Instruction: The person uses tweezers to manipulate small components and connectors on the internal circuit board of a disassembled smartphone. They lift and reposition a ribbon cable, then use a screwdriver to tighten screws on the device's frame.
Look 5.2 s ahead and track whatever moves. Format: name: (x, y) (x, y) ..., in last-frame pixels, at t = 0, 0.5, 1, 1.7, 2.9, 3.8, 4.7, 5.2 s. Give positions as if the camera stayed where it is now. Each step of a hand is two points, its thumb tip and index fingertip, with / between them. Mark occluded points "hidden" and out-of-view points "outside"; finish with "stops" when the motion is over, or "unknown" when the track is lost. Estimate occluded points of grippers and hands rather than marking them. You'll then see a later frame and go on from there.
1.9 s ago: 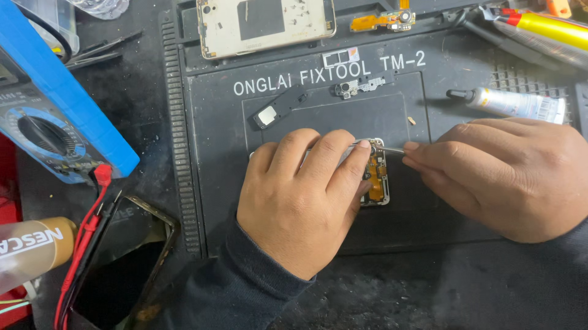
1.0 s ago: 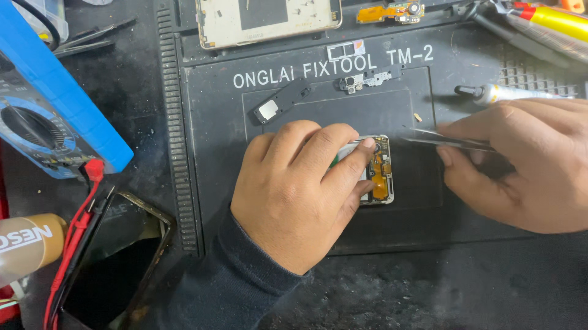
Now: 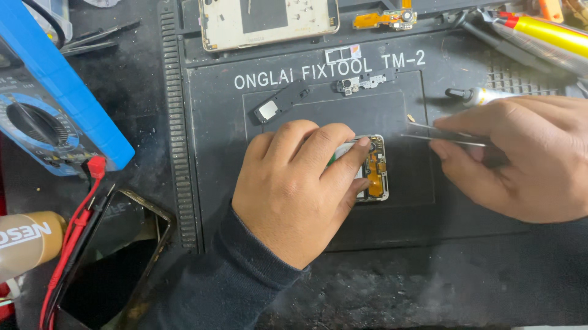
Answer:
curved metal tweezers: (450, 138) (402, 146) (404, 145) (483, 109) (408, 150) (430, 145) (431, 143) (424, 147)
left hand: (351, 173)/(362, 144) (348, 170)/(363, 145) (353, 172)/(361, 145) (353, 175)/(362, 142) (359, 169)/(362, 140) (341, 164)/(362, 143) (342, 173)/(360, 144) (344, 168)/(360, 143)
right hand: (443, 148)/(448, 122) (420, 159)/(411, 140) (429, 162)/(415, 143) (482, 120)/(482, 110) (418, 162)/(424, 154) (420, 150)/(434, 143) (421, 145)/(434, 138) (418, 154)/(416, 134)

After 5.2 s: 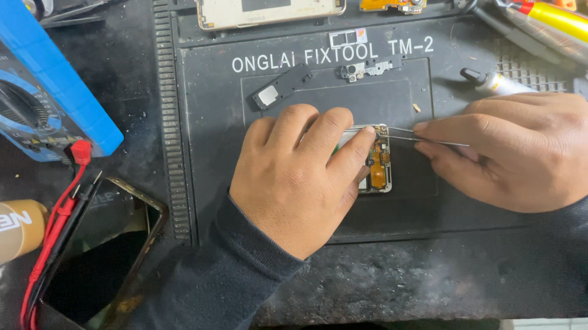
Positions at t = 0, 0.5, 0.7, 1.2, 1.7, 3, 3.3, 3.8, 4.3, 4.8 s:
curved metal tweezers: (430, 139) (415, 135) (414, 134) (430, 133) (432, 133) (430, 137) (429, 132) (443, 107) (439, 112) (439, 112)
left hand: (346, 160)/(364, 134) (344, 160)/(364, 134) (345, 161)/(366, 133) (348, 157)/(366, 133) (346, 160)/(366, 134) (350, 153)/(370, 132) (348, 151)/(369, 131) (342, 160)/(371, 131) (342, 159)/(369, 132) (348, 146)/(363, 138)
right hand: (423, 147)/(422, 126) (424, 146)/(422, 124) (424, 145)/(421, 122) (424, 141)/(429, 119) (435, 147)/(439, 125) (426, 155)/(446, 140) (432, 146)/(456, 139) (433, 130)/(439, 106) (398, 141)/(388, 130) (396, 137)/(387, 125)

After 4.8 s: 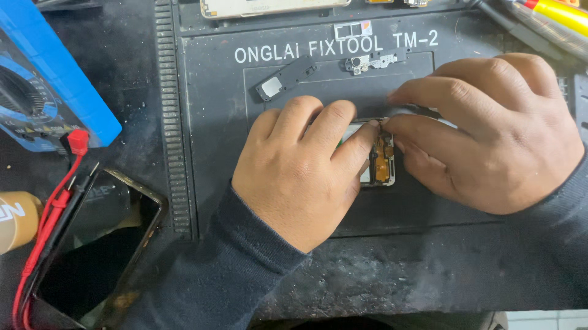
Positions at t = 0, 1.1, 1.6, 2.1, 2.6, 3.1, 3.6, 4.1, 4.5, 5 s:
left hand: (351, 141)/(366, 133) (345, 144)/(359, 138) (348, 148)/(361, 135) (346, 146)/(368, 129) (344, 157)/(365, 133) (344, 149)/(360, 134) (345, 151)/(366, 132) stops
right hand: (398, 133)/(389, 120) (398, 133)/(389, 123) (400, 129)/(405, 111) (400, 133)/(392, 125) (401, 137)/(390, 123) (400, 124)/(401, 116) (400, 125)/(394, 122) (398, 137)/(392, 116) (398, 137)/(386, 122) (403, 129)/(400, 106)

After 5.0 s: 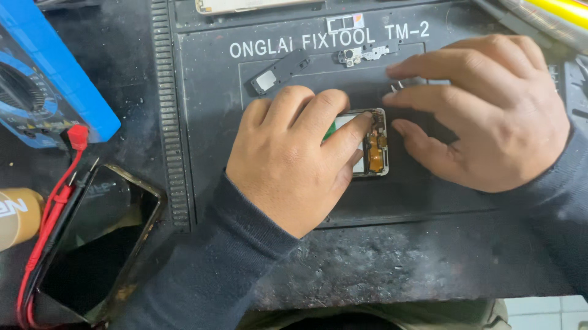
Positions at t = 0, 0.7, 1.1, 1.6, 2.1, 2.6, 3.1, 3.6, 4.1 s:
curved metal tweezers: (432, 86) (432, 86) (432, 86) (432, 86) (432, 86) (432, 86) (432, 86) (432, 86) (458, 89)
opened smartphone with exposed battery and circuit board: (362, 146) (345, 150) (368, 121) (398, 184) (420, 188) (428, 194) (421, 194) (383, 176) (353, 161)
left hand: (338, 146)/(362, 117) (360, 186)/(366, 91) (412, 143)/(385, 33) (365, 123)/(389, 112) (373, 135)/(396, 124) (403, 154)/(414, 136) (392, 145)/(397, 127) (365, 158)/(366, 78) (374, 196)/(360, 103)
right hand: (395, 120)/(392, 97) (430, 121)/(438, 62) (424, 127)/(392, 101) (405, 136)/(386, 165) (414, 129)/(373, 150) (430, 163)/(402, 156) (416, 140)/(383, 142) (395, 142)/(382, 150) (433, 93)/(440, 77)

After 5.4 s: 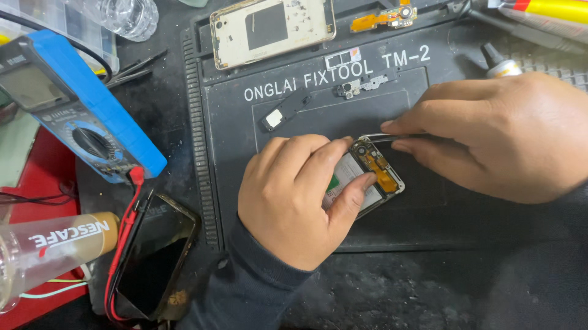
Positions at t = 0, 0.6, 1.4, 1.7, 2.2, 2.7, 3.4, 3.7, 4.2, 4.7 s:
curved metal tweezers: (404, 138) (383, 141) (405, 132) (389, 142) (388, 142) (389, 140) (407, 138) (416, 137) (382, 131) (376, 132)
opened smartphone with exposed battery and circuit board: (349, 183) (352, 189) (354, 184) (353, 183) (354, 184) (358, 181) (359, 182) (358, 182) (360, 182) (363, 181)
glue tube with black cap: (505, 72) (512, 67) (511, 54) stops
left hand: (367, 173)/(346, 146) (334, 156)/(356, 145) (340, 180)/(352, 145) (343, 180)/(355, 143) (342, 182)/(355, 141) (348, 175)/(354, 140) (352, 181)/(357, 145) stops
right hand: (405, 144)/(392, 122) (404, 143)/(388, 132) (410, 138)/(403, 123) (404, 144)/(393, 132) (402, 144)/(391, 132) (408, 142)/(394, 130) (386, 129)/(370, 141) (390, 143)/(386, 109) (413, 131)/(396, 127) (398, 136)/(393, 126)

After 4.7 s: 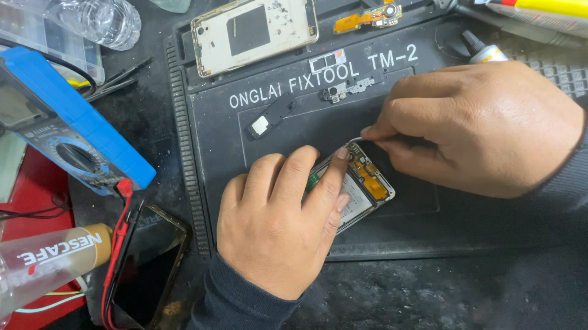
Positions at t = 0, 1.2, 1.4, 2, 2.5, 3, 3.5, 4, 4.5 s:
right hand: (384, 142)/(380, 132) (386, 134)/(376, 132) (387, 129)/(378, 131) (383, 134)/(376, 132) (382, 133)/(378, 133) (387, 132)/(376, 132) stops

